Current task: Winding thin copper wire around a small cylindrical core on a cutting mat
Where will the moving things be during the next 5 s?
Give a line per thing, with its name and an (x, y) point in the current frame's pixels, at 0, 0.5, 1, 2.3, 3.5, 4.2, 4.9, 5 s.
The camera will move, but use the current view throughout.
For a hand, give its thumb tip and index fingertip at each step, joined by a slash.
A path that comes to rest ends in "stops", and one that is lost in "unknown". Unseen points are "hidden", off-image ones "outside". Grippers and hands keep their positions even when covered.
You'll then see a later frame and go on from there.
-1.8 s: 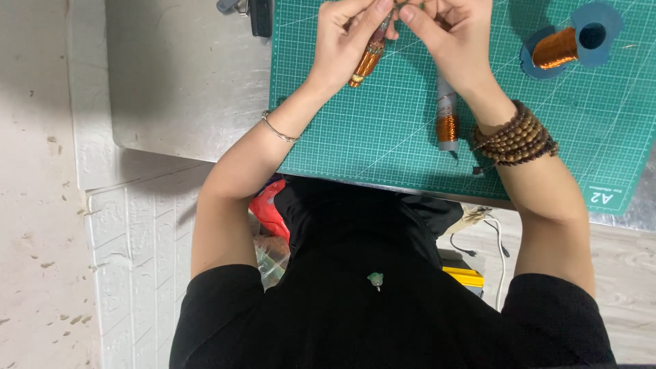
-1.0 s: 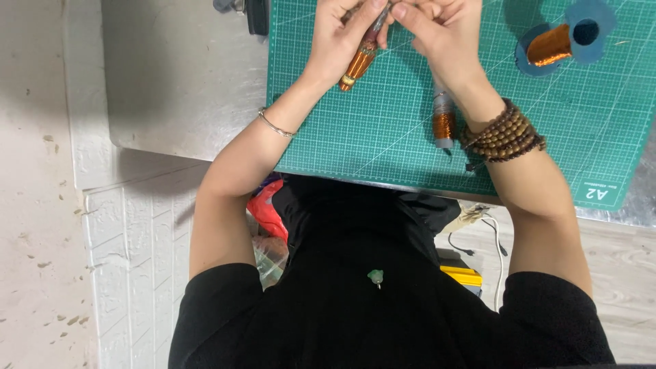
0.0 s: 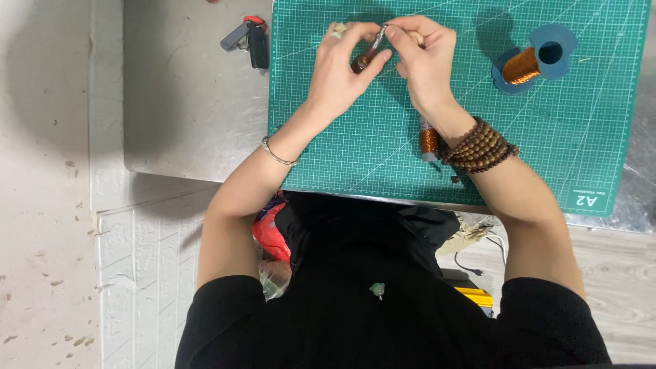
copper-wire-wrapped cylindrical core with metallic tip: (365, 58) (362, 59) (357, 58) stops
left hand: (387, 50)/(381, 35) (379, 48)/(380, 44) (376, 44)/(380, 49) (379, 43)/(380, 42) stops
right hand: (388, 27)/(384, 31) (388, 26)/(385, 28) (390, 27)/(391, 36) (388, 30)/(388, 43) stops

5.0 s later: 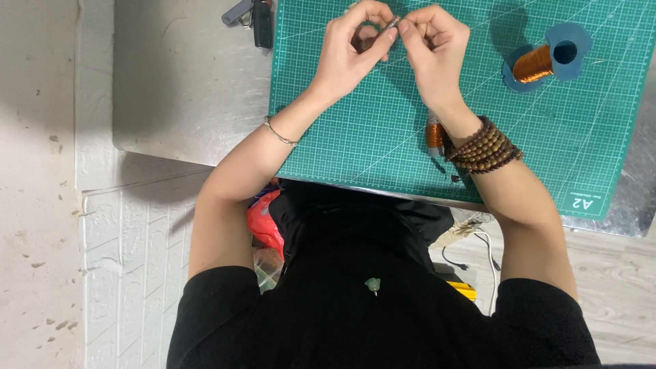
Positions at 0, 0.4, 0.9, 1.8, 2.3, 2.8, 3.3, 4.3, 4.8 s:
copper-wire-wrapped cylindrical core with metallic tip: (368, 40) (367, 41) (366, 41) (365, 46) (365, 46) (363, 45) (362, 45) (367, 58) (367, 60)

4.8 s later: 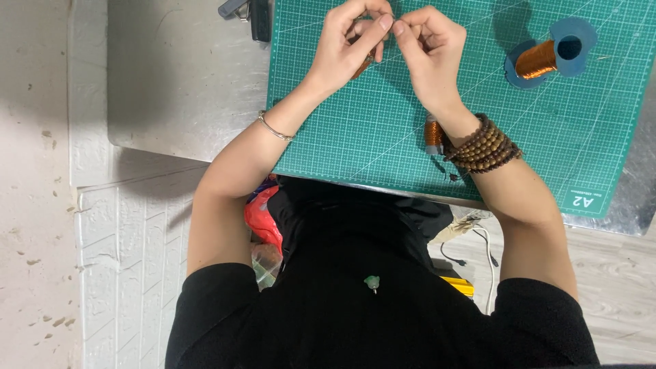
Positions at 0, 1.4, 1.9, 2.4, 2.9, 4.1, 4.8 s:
copper-wire-wrapped cylindrical core with metallic tip: (367, 54) (367, 55) (366, 54) (365, 52) (363, 43) (369, 35) (375, 32)
right hand: (397, 23)/(396, 36) (397, 23)/(396, 36) (399, 23)/(395, 37) (399, 24)/(395, 35) (405, 21)/(396, 19) (405, 20)/(402, 27) (409, 16)/(405, 25)

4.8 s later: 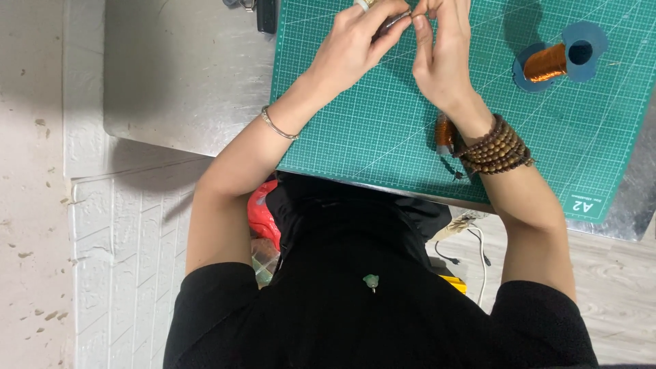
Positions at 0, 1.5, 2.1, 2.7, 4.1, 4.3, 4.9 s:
copper-wire-wrapped cylindrical core with metallic tip: (385, 28) (378, 28) (382, 37) (391, 42) (387, 36) (394, 39) (389, 35)
right hand: (422, 13)/(417, 21) (415, 13)/(413, 23) (416, 16)/(412, 19) (418, 19)/(401, 11) (413, 25)/(406, 27) stops

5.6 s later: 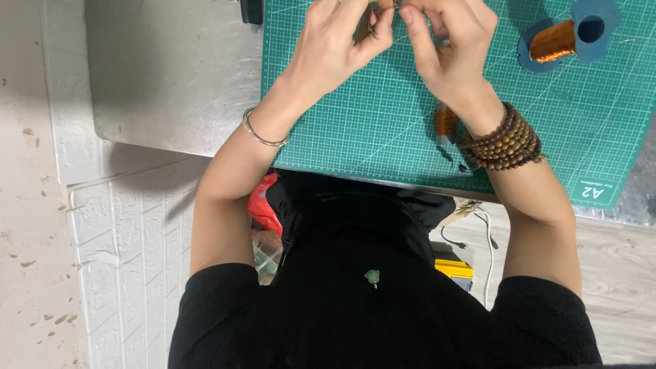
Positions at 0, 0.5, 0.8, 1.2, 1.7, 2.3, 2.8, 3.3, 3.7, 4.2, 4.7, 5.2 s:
copper-wire-wrapped cylindrical core with metallic tip: (375, 18) (387, 23) (377, 21) (376, 26) hidden hidden (370, 30) (370, 27) (370, 26) (371, 25) (372, 24) (385, 29)
right hand: (408, 11)/(402, 8) outside/(438, 25) outside/(424, 13) (413, 3)/(410, 14) (410, 2)/(408, 14) (398, 12)/(396, 18) (399, 9)/(396, 14) (397, 12)/(395, 8) (396, 15)/(394, 8) (402, 5)/(401, 5) (396, 12)/(394, 7) (397, 11)/(396, 9)

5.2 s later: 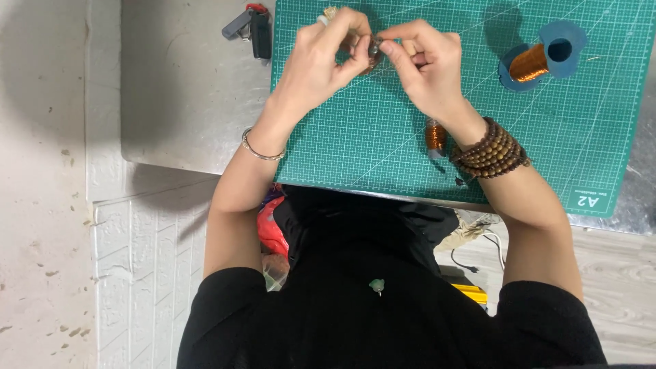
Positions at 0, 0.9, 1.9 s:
left hand: (368, 37)/(366, 41) (382, 34)/(385, 24) (368, 23)/(375, 21)

